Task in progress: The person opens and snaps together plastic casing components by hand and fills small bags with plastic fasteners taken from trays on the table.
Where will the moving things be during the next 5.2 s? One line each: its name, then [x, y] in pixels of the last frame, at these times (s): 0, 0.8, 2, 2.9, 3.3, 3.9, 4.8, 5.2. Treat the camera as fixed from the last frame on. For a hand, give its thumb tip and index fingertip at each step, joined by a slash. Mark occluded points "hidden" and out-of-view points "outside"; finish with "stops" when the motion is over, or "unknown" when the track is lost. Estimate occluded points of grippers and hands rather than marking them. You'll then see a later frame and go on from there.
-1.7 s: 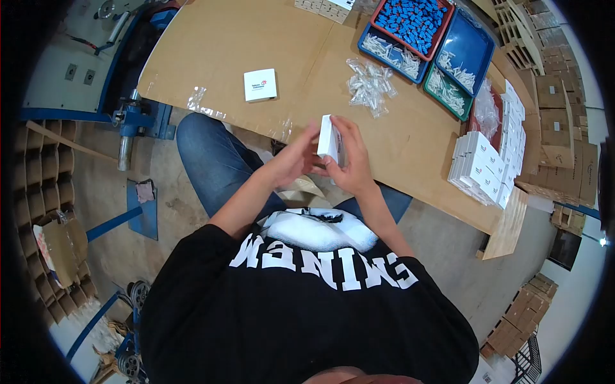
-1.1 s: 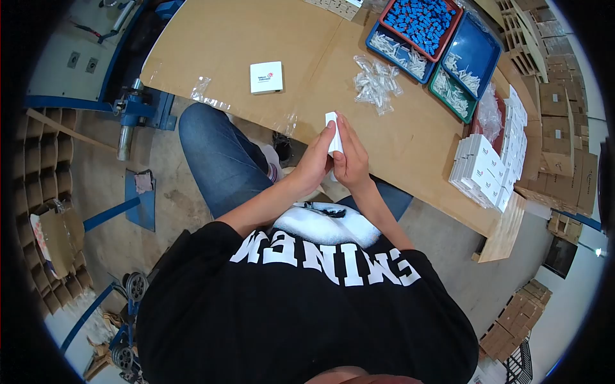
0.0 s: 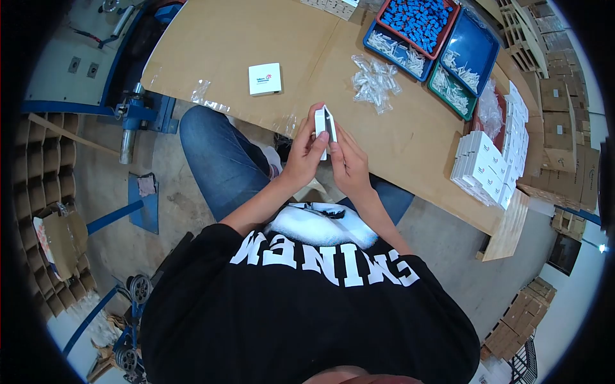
white plastic casing base: [320, 129] [319, 135] [318, 132] [304, 132] [288, 127] [316, 130] [297, 123] [298, 124]
white square casing cover with logo: [331, 126] [331, 129] [393, 129] [393, 129] [393, 129] [393, 129] [393, 129] [397, 135]
small blue plastic part: hidden hidden [332, 120] [383, 100] hidden hidden hidden hidden
left hand: [326, 135]/[321, 106] [335, 157]/[327, 113] [323, 140]/[331, 112] [306, 140]/[311, 114] [293, 130]/[294, 109] [311, 118]/[322, 113] [289, 108]/[298, 106] [285, 108]/[300, 103]
right hand: [329, 147]/[331, 124] [333, 128]/[315, 129] [328, 125]/[334, 119] [378, 103]/[379, 102] [415, 44]/[417, 41] [320, 136]/[322, 135] [384, 104]/[389, 103] [392, 140]/[403, 137]

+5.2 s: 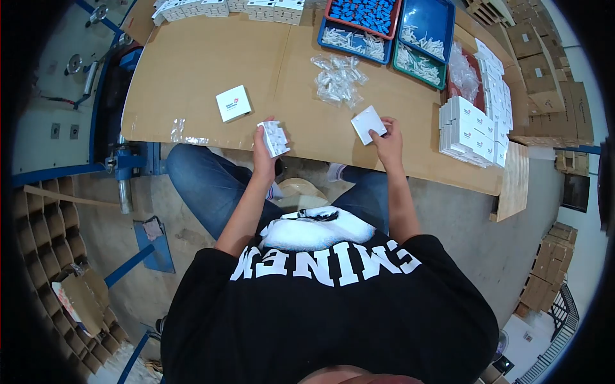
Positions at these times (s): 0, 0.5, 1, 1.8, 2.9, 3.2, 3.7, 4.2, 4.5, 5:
white plastic casing base: [274, 138] [295, 138] [302, 140] [298, 140] [315, 154] [321, 154] [481, 152] [495, 154] hidden hidden
white square casing cover with logo: [368, 125] [367, 122] [322, 142] [306, 144] [319, 155] [345, 154] [494, 150] [504, 152] hidden hidden
left hand: [257, 127]/[271, 118] [276, 125]/[301, 120] [285, 125]/[309, 123] [292, 129]/[312, 131] [325, 165]/[329, 161] [315, 147]/[323, 143] [278, 125]/[275, 109] [228, 124]/[199, 103] [231, 119]/[210, 102] [239, 119]/[224, 97]
right hand: [369, 130]/[380, 124] [383, 112]/[362, 102] [315, 155]/[323, 122] [303, 164]/[308, 126] [328, 122]/[326, 135] [327, 176]/[329, 142] [474, 148]/[488, 148] [488, 149]/[496, 151] [485, 147]/[492, 147] [326, 128]/[326, 115]

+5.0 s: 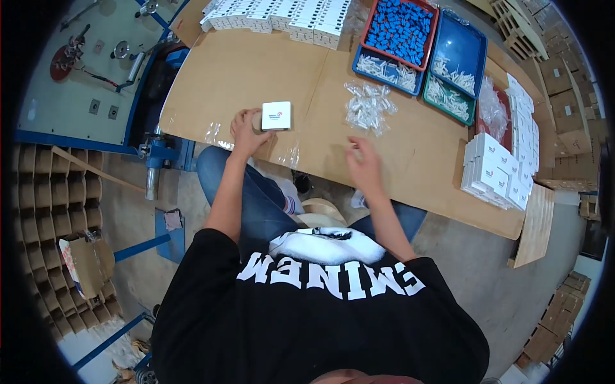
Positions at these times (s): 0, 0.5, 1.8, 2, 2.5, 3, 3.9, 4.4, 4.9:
white plastic casing base: [276, 126] [305, 127] [318, 152] [318, 153] [314, 153] [321, 158] [312, 154] [300, 159] [311, 159]
white square casing cover with logo: [276, 115] [305, 121] [322, 152] [322, 151] [320, 147] [354, 141] [401, 145] stops
small blue plastic part: hidden hidden hidden hidden hidden [327, 147] [346, 146] hidden hidden
left hand: [270, 132]/[259, 109] [294, 159]/[294, 144] [312, 139]/[326, 137] [312, 139]/[325, 136] [314, 147]/[304, 124] [306, 147]/[322, 135] [320, 160]/[320, 137] [304, 165]/[301, 142] [304, 148]/[313, 140]
right hand: [349, 152]/[351, 140] [307, 127]/[317, 101] [319, 163]/[324, 138] [322, 162]/[324, 137] [319, 161]/[321, 139] [370, 141]/[356, 148] [336, 153]/[334, 152] [395, 51]/[392, 62] [314, 162]/[316, 164]

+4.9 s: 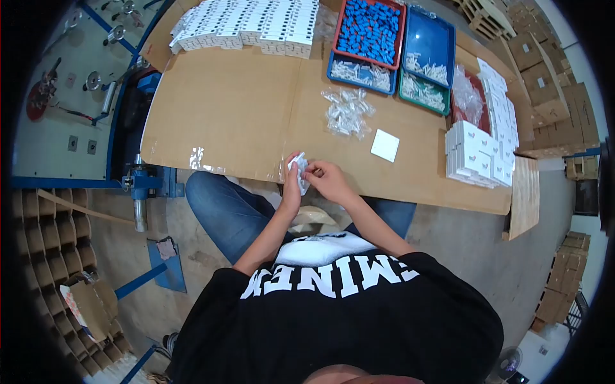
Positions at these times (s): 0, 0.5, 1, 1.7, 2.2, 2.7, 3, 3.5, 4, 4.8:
white plastic casing base: [299, 172] [285, 173] [307, 170] [311, 169] [305, 170] [306, 171] [309, 173] [334, 179] [434, 148] [495, 142]
white square casing cover with logo: [385, 145] [384, 144] [385, 146] [366, 146] [316, 171] [316, 171] [319, 172] [340, 180] [442, 149] [497, 139]
left hand: [292, 162]/[298, 153] [269, 161]/[285, 154] [293, 157]/[312, 152] [293, 157]/[318, 154] [297, 158]/[317, 158] [298, 160]/[315, 160] [318, 176]/[321, 168] [336, 181]/[338, 175] [373, 169]/[371, 159] [321, 158]/[329, 158]
right hand: [304, 175]/[306, 176] [385, 131]/[400, 131] [391, 143]/[387, 142] [386, 139]/[363, 127] [313, 190]/[314, 160] [312, 190]/[311, 161] [320, 178]/[320, 156] [342, 157]/[344, 155] [430, 159]/[448, 142] [492, 137]/[501, 138]

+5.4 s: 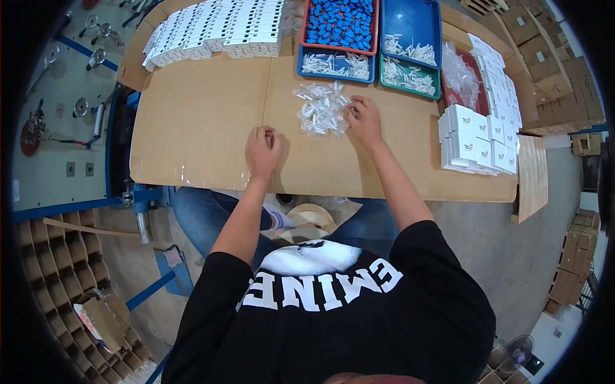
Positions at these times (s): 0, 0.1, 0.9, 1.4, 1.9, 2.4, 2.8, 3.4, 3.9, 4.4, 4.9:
small clear fastener bag: [347, 103] [349, 102] [395, 130] [391, 113] [386, 107] [374, 106] [353, 65] [352, 59] [467, 80] hidden hidden
right hand: [349, 112]/[351, 105] [357, 108]/[358, 103] [406, 122]/[404, 119] [407, 110]/[395, 105] [403, 106]/[392, 100] [383, 92]/[378, 96] [345, 60]/[347, 63] [352, 51]/[353, 51] [467, 66]/[466, 71] [355, 99]/[352, 92] [341, 101]/[344, 96]

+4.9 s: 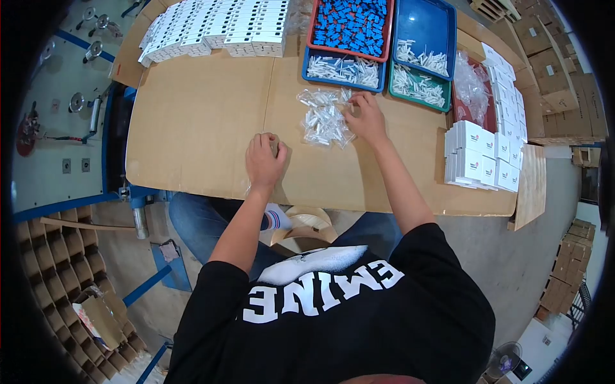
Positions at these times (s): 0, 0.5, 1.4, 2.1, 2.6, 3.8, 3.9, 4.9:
small clear fastener bag: [347, 97] [376, 105] [414, 106] [428, 51] [425, 50] hidden hidden hidden
small clear fastener bag: hidden hidden hidden hidden hidden [308, 97] [312, 96] [423, 87]
right hand: [347, 111]/[351, 106] [386, 103]/[383, 102] [423, 96]/[421, 97] [427, 50]/[429, 51] [429, 43]/[428, 41] [314, 97]/[316, 90] [322, 91]/[321, 90] [429, 80]/[429, 79]

